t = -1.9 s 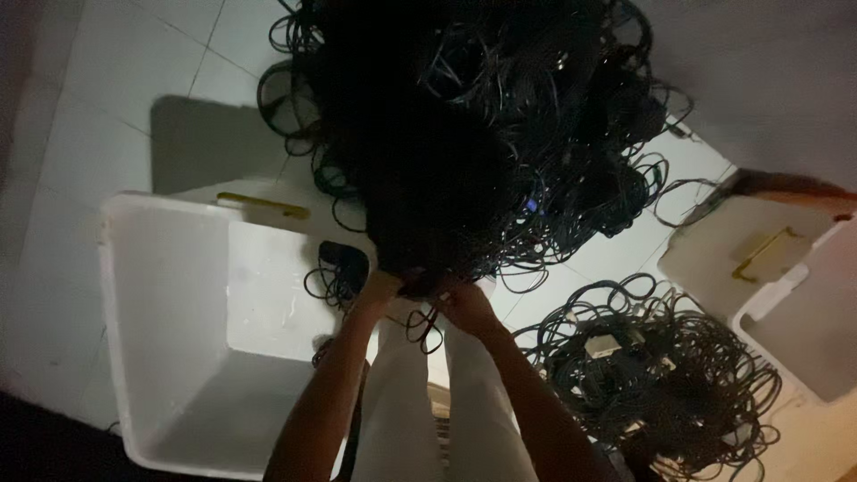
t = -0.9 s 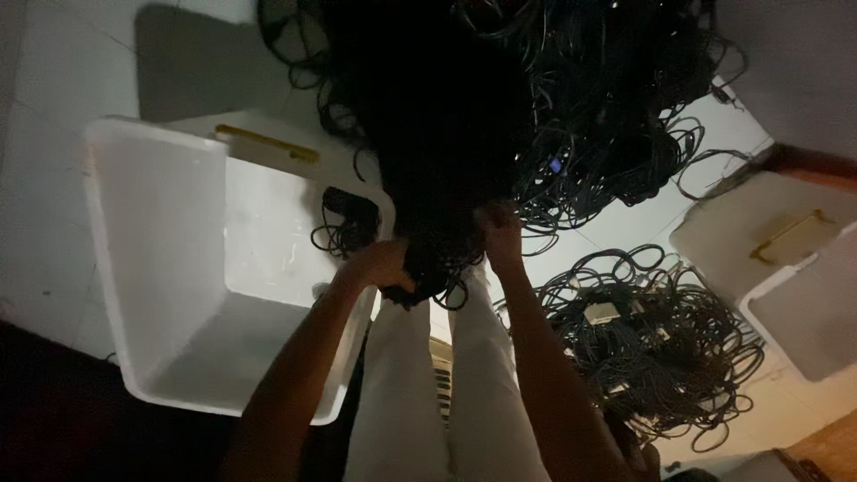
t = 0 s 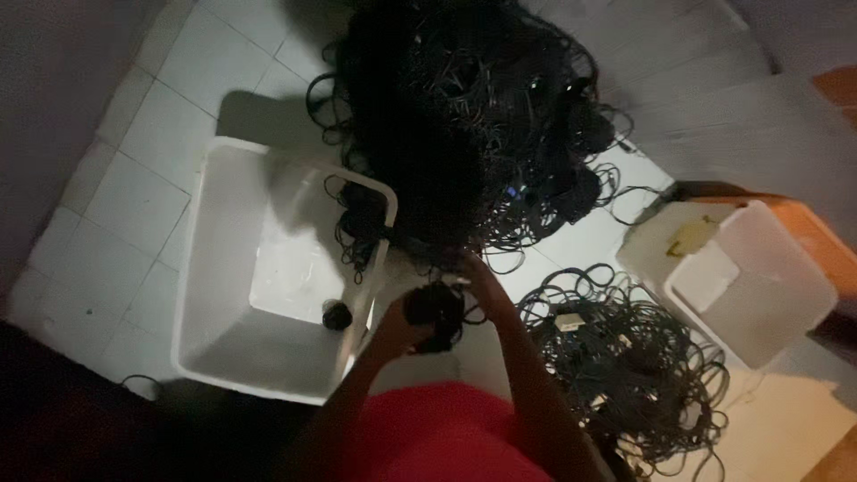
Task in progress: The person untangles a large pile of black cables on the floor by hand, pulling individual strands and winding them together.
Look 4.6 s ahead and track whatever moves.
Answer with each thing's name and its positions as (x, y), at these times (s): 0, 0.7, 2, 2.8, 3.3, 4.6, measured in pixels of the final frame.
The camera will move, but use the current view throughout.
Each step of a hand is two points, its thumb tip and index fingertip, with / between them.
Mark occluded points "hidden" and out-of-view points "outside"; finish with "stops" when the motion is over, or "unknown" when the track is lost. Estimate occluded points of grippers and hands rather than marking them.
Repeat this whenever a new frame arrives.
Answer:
small coiled black cable: (434, 316) (429, 187) (380, 252) (343, 233) (289, 204) (289, 204)
left hand: (438, 329)/(428, 294) (447, 304)/(421, 238) (335, 261)/(309, 244) (270, 241)/(250, 237) (304, 241)/(309, 235) (402, 223)/(395, 234)
right hand: (458, 265)/(460, 246) (439, 288)/(442, 271) (340, 259)/(353, 233) (291, 236)/(298, 217) (304, 247)/(306, 232) (417, 209)/(422, 191)

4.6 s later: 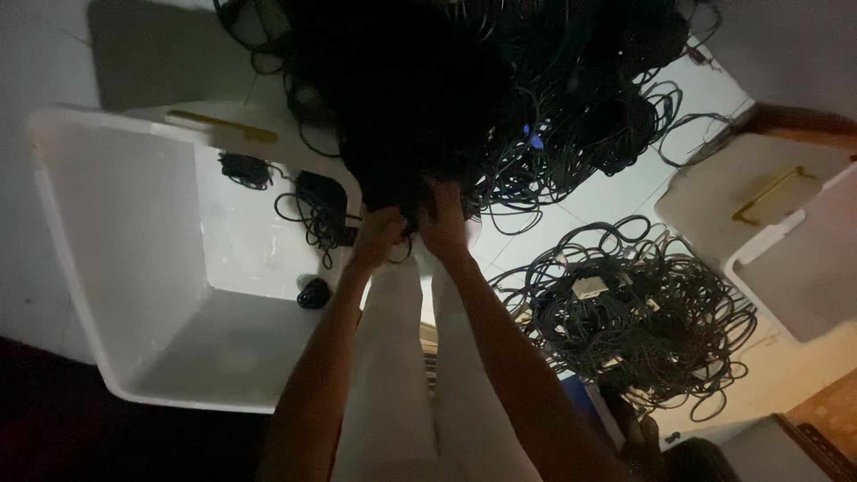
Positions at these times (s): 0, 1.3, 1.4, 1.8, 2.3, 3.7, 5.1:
thick black cable bundle with plugs: (408, 214) (423, 210) (422, 208) (418, 230) (415, 279) (476, 289) (587, 373)
left hand: (401, 219)/(392, 231) (301, 187)/(320, 201) (309, 196)/(321, 197) (422, 259)/(419, 257) (404, 284)/(372, 245) (528, 405)/(497, 348) (399, 334)/(370, 306)
right hand: (420, 206)/(427, 182) (527, 187)/(545, 170) (524, 190)/(538, 175) (426, 236)/(434, 224) (443, 281)/(433, 286) (426, 310)/(430, 277) outside/(659, 450)

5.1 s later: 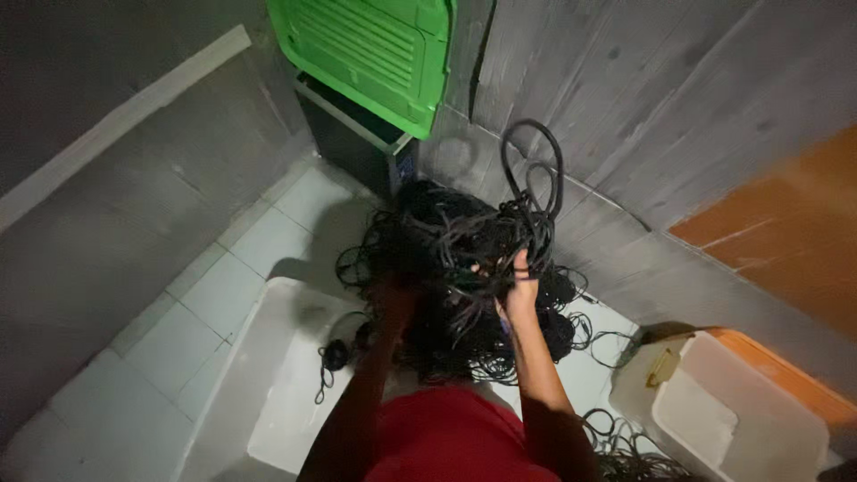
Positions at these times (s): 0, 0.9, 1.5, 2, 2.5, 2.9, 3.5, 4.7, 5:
thick black cable bundle with plugs: (485, 254) (487, 249) (471, 269) (474, 267) (482, 270) (467, 269) (466, 274) (485, 292) (480, 286)
left hand: (422, 283)/(411, 279) (441, 247)/(428, 234) (413, 263)/(399, 251) (430, 297)/(429, 273) (442, 302)/(440, 290) (440, 282)/(437, 275) (440, 276)/(437, 278) (469, 310)/(464, 304) (470, 296)/(465, 289)
right hand: (525, 251)/(497, 246) (523, 256)/(520, 266) (498, 281)/(498, 277) (495, 278)/(499, 282) (522, 230)/(517, 238) (486, 288)/(479, 270) (476, 300)/(474, 274) (475, 283)/(473, 280) (476, 283)/(479, 285)

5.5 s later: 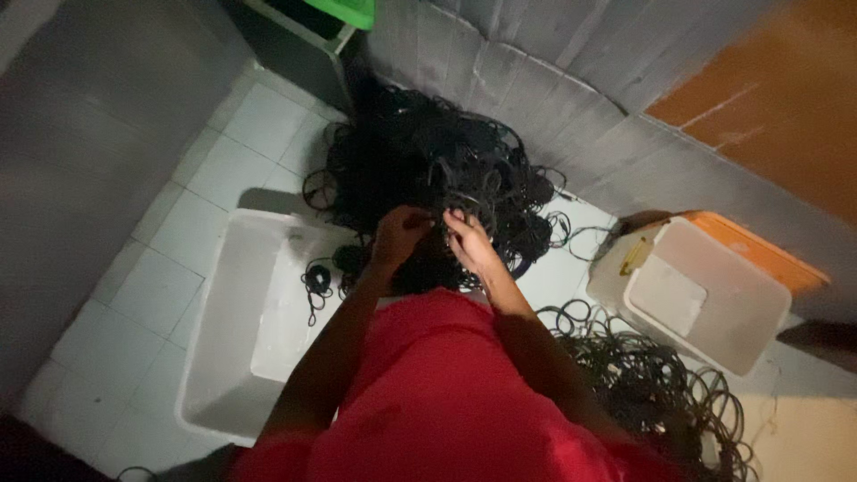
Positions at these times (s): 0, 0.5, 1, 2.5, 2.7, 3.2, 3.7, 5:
thick black cable bundle with plugs: (453, 208) (445, 216) (450, 218) (445, 228) (441, 235) (431, 237) (432, 240) (436, 244)
left hand: (430, 224)/(425, 215) (433, 219)/(426, 224) (433, 218)/(428, 218) (455, 220)/(447, 206) (443, 225)/(440, 227) (432, 228)/(432, 222) (426, 220)/(413, 206) (430, 222)/(433, 229)
right hand: (447, 216)/(453, 221) (434, 229)/(438, 230) (439, 231)/(441, 226) (435, 246)/(437, 243) (433, 247)/(434, 238) (450, 236)/(444, 227) (444, 226)/(449, 224) (448, 236)/(447, 246)

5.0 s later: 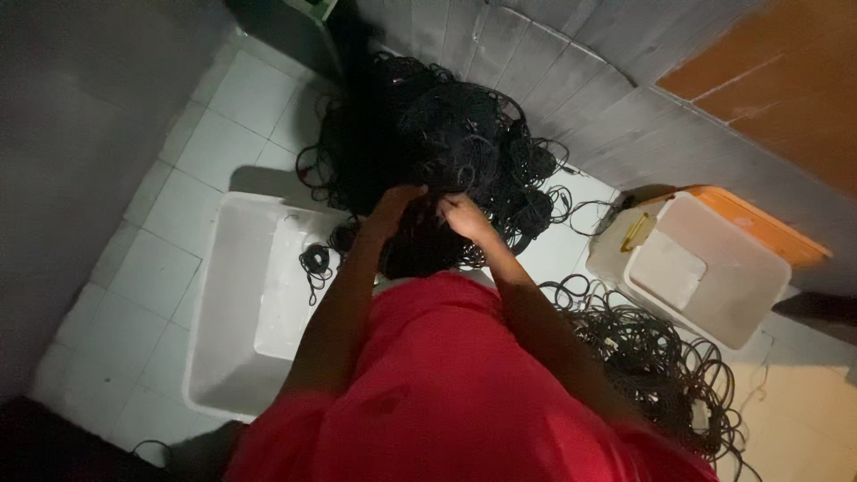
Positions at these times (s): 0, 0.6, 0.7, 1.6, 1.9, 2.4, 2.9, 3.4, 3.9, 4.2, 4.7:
thick black cable bundle with plugs: (430, 213) (436, 216) (435, 214) (437, 198) (436, 201) (431, 199) (441, 200) (440, 215) (449, 207) (443, 196) (423, 201)
left hand: (422, 190)/(427, 197) (424, 197)/(428, 197) (433, 203)/(434, 199) (421, 196)/(413, 184) (437, 205)/(426, 201) (412, 184)/(419, 195) (403, 169)/(420, 200) (395, 174)/(433, 195) (398, 160)/(435, 189) (445, 175)/(432, 180) (408, 139)/(402, 171)
right hand: (442, 204)/(442, 214) (453, 204)/(466, 216) (453, 205)/(465, 217) (453, 167)/(466, 184) (436, 162)/(438, 176) (444, 171)/(438, 188) (472, 171)/(456, 173) (461, 223)/(452, 229) (463, 219)/(460, 210) (446, 218)/(444, 191) (438, 206)/(422, 202)

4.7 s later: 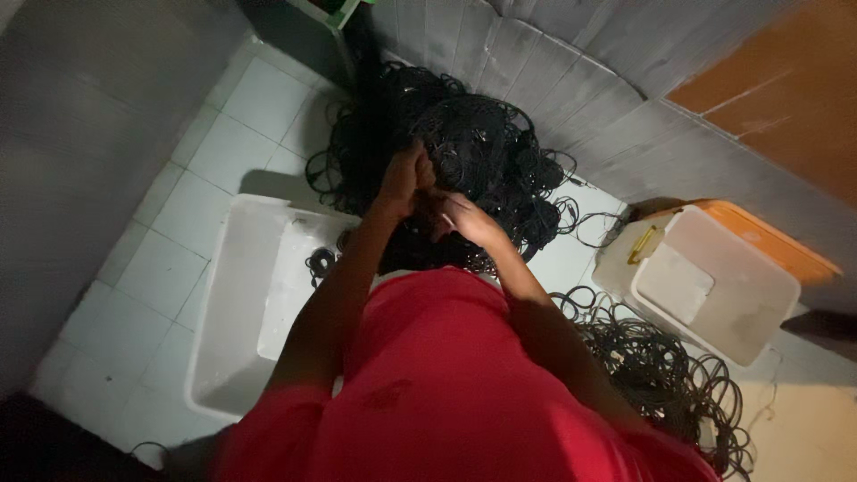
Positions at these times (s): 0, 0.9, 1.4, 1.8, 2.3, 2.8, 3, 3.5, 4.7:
thick black cable bundle with plugs: (431, 201) (431, 184) (436, 210) (431, 195) (443, 196) (435, 218) (427, 216) (439, 189) (389, 236)
left hand: (419, 139)/(412, 170) (434, 205)/(428, 207) (440, 203)/(435, 194) (438, 193)/(435, 184) (434, 214)/(419, 215) (429, 209)/(428, 197) (418, 192)/(421, 192) (438, 223)/(432, 221) (374, 231)/(388, 227)
right hand: (446, 206)/(430, 201) (435, 170)/(434, 162) (450, 206)/(439, 197) (442, 190)/(432, 180) (456, 174)/(443, 170) (445, 220)/(439, 224) (441, 216)/(436, 219) (440, 169)/(435, 169) (381, 214)/(395, 236)

